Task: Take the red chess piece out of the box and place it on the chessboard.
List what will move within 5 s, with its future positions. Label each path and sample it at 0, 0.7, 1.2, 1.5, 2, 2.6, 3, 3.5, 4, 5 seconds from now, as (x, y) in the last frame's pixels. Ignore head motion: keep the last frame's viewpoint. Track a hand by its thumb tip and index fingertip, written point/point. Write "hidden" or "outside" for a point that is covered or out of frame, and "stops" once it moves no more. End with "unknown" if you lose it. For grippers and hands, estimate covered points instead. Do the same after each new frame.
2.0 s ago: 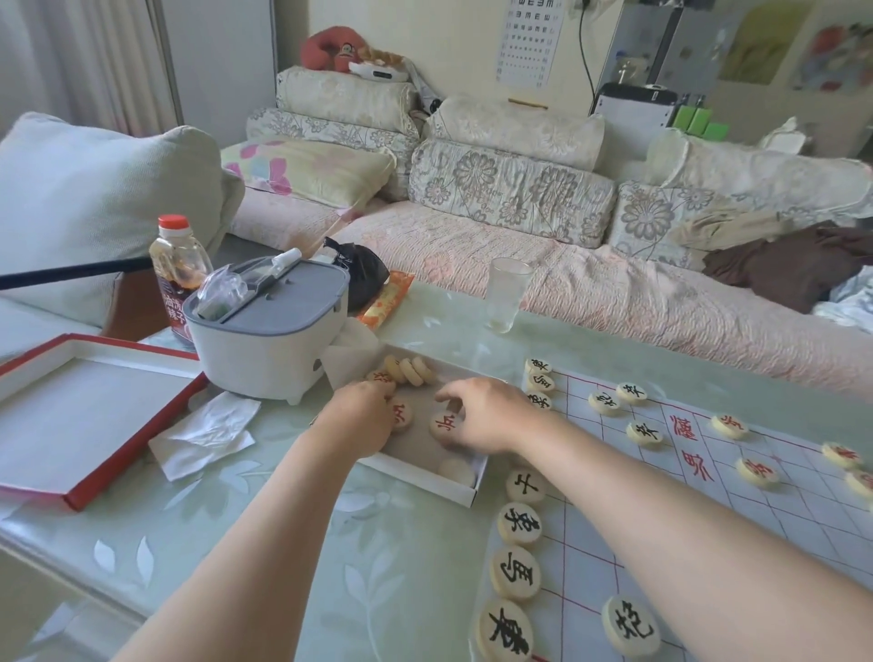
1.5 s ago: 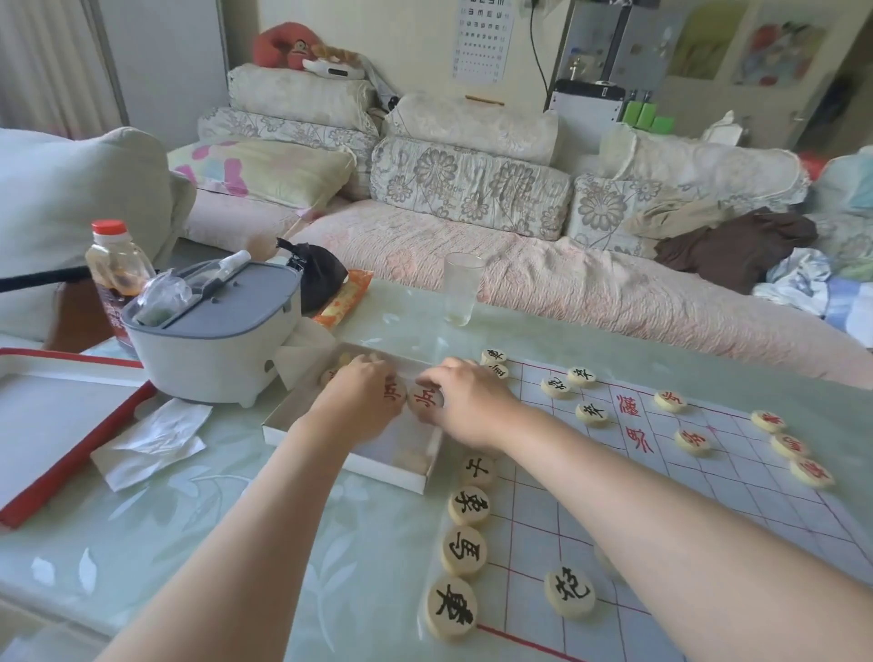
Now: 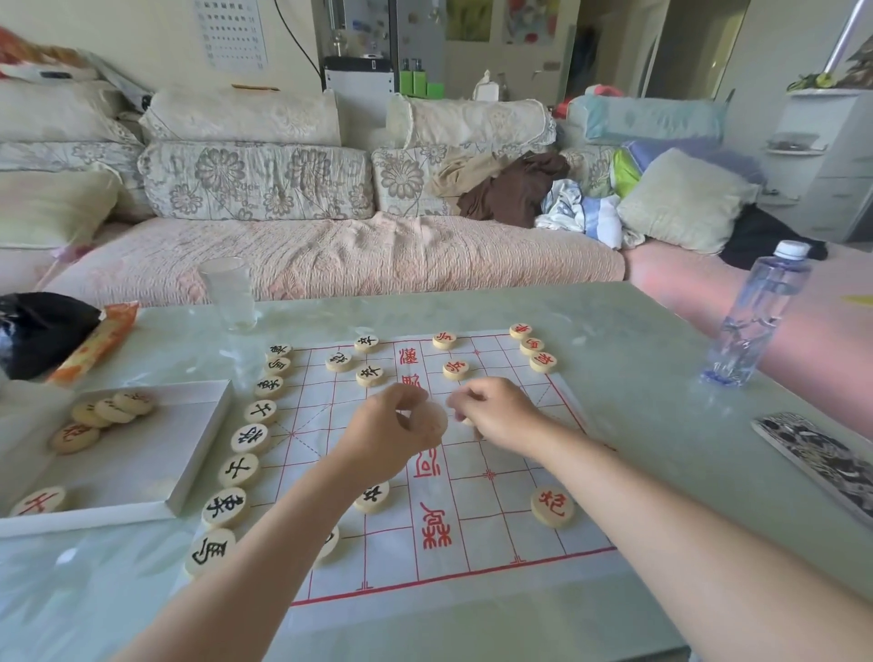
round wooden red soldier piece (兵): (427, 420) (469, 440) (492, 477) hidden hidden hidden hidden hidden hidden (494, 478)
round wooden black soldier piece (卒): hidden hidden hidden hidden hidden hidden (134, 486) (139, 464) (147, 450) (359, 449)
round wooden red advisor piece (士): (37, 504) (37, 504) (37, 504) (37, 504) (37, 504) (70, 498) (91, 495) hidden hidden (307, 465)
left hand: (437, 434)/(425, 393) (461, 437)/(458, 420) (465, 501)/(468, 465) (442, 477)/(441, 452) (218, 445)/(229, 450) (22, 496)/(23, 516) (93, 485)/(90, 487) (92, 491)/(88, 484) (103, 477)/(92, 493) (311, 467)/(324, 445)
right hand: (452, 394)/(451, 410) (461, 462)/(459, 423) (482, 481)/(490, 466) (455, 470)/(459, 461) (269, 451)/(261, 443) (155, 493)/(128, 493) (162, 480)/(135, 479) (158, 455)/(144, 430) (139, 461)/(147, 426) (355, 461)/(359, 426)

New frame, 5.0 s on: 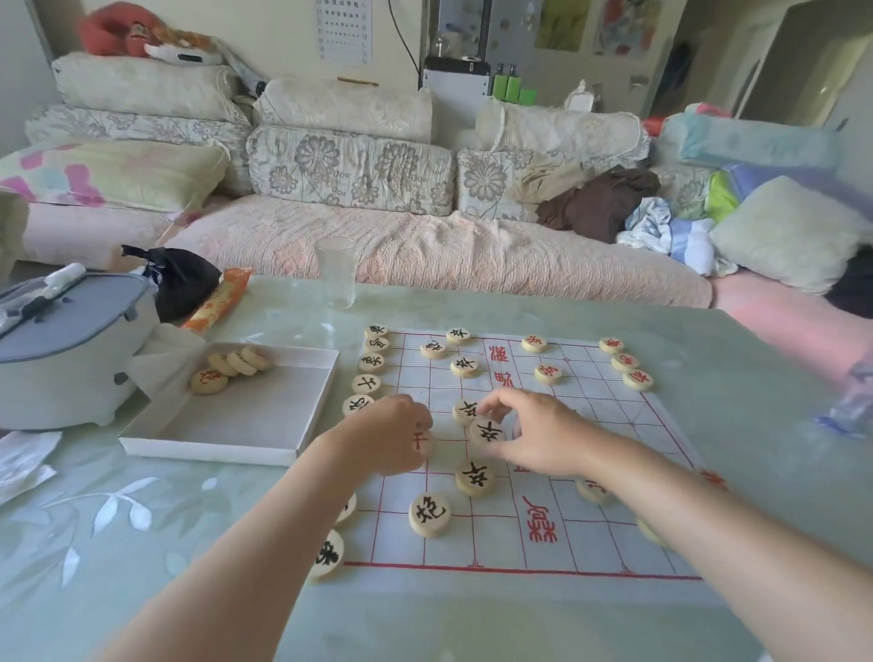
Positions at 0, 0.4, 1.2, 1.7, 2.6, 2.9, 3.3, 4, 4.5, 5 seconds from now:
round wooden black soldier piece (卒): (487, 433) (487, 499) (481, 550) stops
round wooden red advisor piece (士): (420, 441) (427, 452) (500, 446) (588, 438) (692, 456) stops
left hand: (422, 443)/(431, 425) (434, 468)/(436, 427) (507, 476)/(514, 427) (592, 431)/(578, 422) (581, 419)/(592, 413) (594, 408)/(590, 400) (474, 392)/(478, 383) (204, 400)/(217, 375) (207, 401)/(213, 371) (228, 412)/(227, 375)
right hand: (475, 445)/(476, 412) (493, 524)/(482, 487) (523, 438)/(524, 439) (584, 465)/(585, 423) (691, 452)/(697, 448) (678, 419)/(678, 428) (551, 398)/(549, 398) (278, 374)/(269, 351) (261, 367)/(256, 353) (247, 394)/(252, 384)

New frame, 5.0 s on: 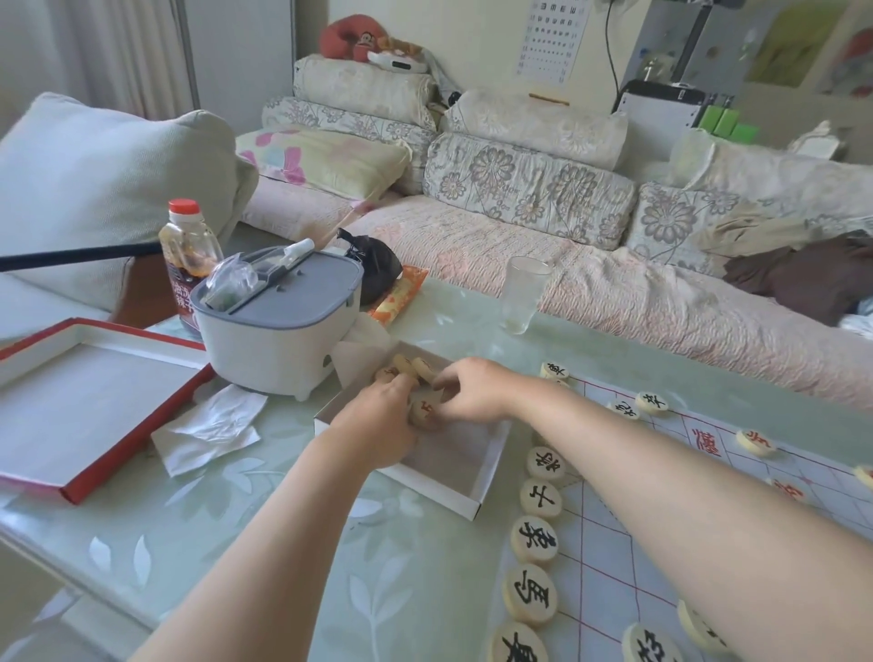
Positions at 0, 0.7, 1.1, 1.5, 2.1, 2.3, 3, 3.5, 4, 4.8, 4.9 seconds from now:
round wooden red general piece (帅): hidden (443, 390) (447, 403) (527, 408) outside outside outside outside outside stops
round wooden red soldier piece (兵): (426, 408) (424, 421) (425, 422) (495, 419) (767, 536) (842, 570) outside outside outside outside outside
left hand: (412, 425)/(414, 383) (427, 411)/(419, 396) (430, 423)/(418, 392) (501, 421)/(488, 409) (815, 558)/(792, 519) outside outside outside outside outside/(847, 644) (772, 610)/(769, 576)
right hand: (432, 411)/(432, 399) (427, 401)/(428, 370) (441, 414)/(435, 377) (530, 422)/(519, 386) outside outside outside outside outside outside outside

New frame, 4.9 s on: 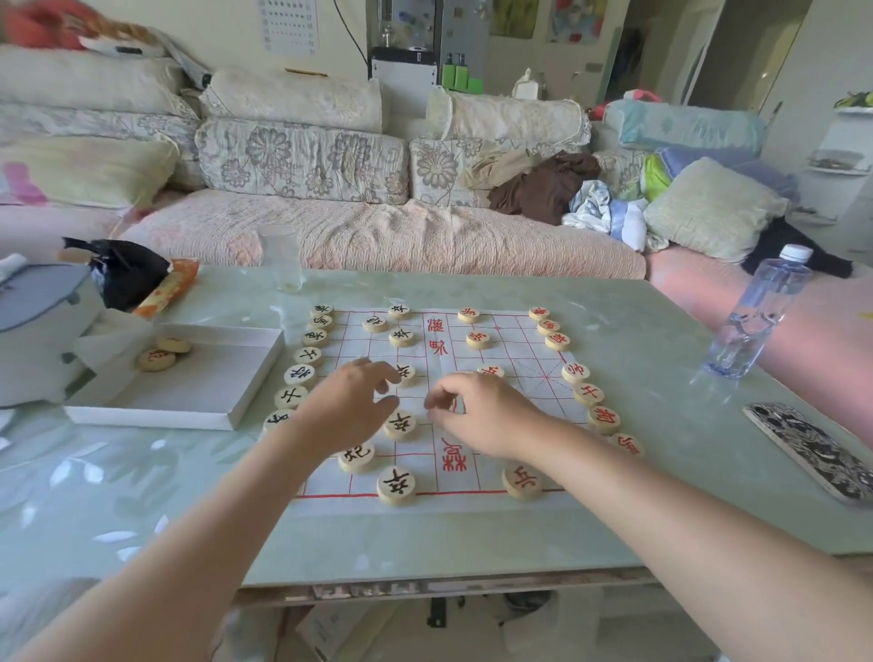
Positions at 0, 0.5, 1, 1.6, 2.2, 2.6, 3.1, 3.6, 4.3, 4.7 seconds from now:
round wooden red advisor piece (士): (173, 345) hidden hidden (162, 357) (120, 366) (128, 355) (263, 327) (435, 347) (452, 354) (477, 329)
round wooden red cannon piece (炮): (157, 359) (157, 359) (157, 359) hidden hidden (154, 360) (297, 326) (498, 329) (496, 321) hidden
shallow white cardboard box: (181, 377) (181, 377) (209, 392) (212, 378) stops
left hand: (397, 394)/(402, 378) (191, 365)/(186, 340) (111, 393)/(118, 370) (134, 364)/(122, 335) (116, 363)/(102, 347) (108, 354)/(95, 331) (270, 320)/(249, 308) (444, 347)/(440, 336) (453, 352)/(465, 335) (477, 320)/(477, 311)
right hand: (427, 412)/(426, 408) (263, 351)/(258, 349) (170, 352)/(167, 338) (149, 374)/(148, 341) (128, 372)/(120, 331) (133, 373)/(144, 353) (275, 334)/(286, 326) (486, 332)/(494, 325) (492, 323)/(493, 321) (495, 311)/(486, 314)

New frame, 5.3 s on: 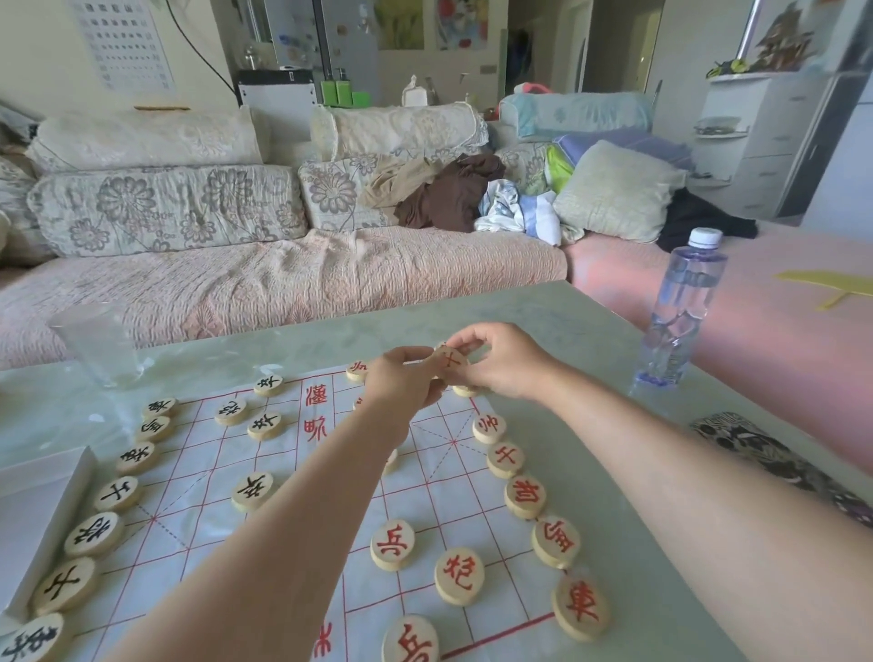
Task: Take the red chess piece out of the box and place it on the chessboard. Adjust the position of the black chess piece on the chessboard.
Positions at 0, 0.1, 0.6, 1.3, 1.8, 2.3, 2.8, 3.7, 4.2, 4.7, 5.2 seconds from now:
round wooden red advisor piece (士): (450, 364) (466, 372) (471, 385) (479, 402) stops
left hand: (443, 353)/(438, 355) (443, 376)/(447, 372) (460, 435)/(457, 414) (399, 480)/(407, 460) (213, 627)/(234, 596) outside outside (203, 605)/(219, 539) (229, 596)/(226, 545) (221, 613)/(220, 560) (196, 517)/(203, 483)
right hand: (440, 374)/(447, 348) (457, 381)/(466, 356) (468, 404)/(479, 402) (424, 482)/(413, 479) (280, 655)/(267, 630) outside outside (194, 617)/(206, 550) (219, 615)/(226, 532) (209, 621)/(220, 570) (226, 496)/(258, 459)

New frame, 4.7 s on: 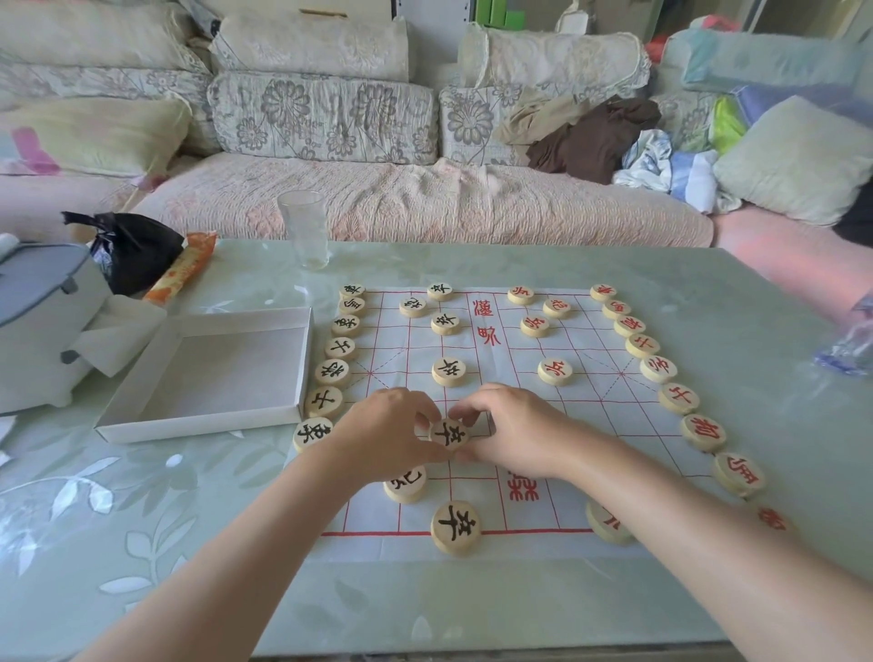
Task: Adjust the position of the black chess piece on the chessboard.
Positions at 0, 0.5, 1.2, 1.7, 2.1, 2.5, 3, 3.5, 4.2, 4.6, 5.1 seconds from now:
left hand: (455, 447)/(442, 412) (425, 375)/(423, 352) (438, 374)/(431, 345) (441, 375)/(433, 350) (426, 325)/(424, 304) (428, 323)/(432, 301) (426, 328)/(432, 303) (440, 326)/(433, 304) (415, 291)/(423, 274) (417, 285)/(427, 276) (421, 287)/(435, 279)
right hand: (448, 450)/(446, 418) (450, 365)/(463, 344) (429, 381)/(436, 349) (434, 385)/(435, 354) (457, 327)/(463, 307) (429, 323)/(445, 314) (439, 327)/(431, 293) (431, 334)/(434, 313) (460, 296)/(448, 280) (442, 291)/(427, 278) (431, 292)/(435, 267)

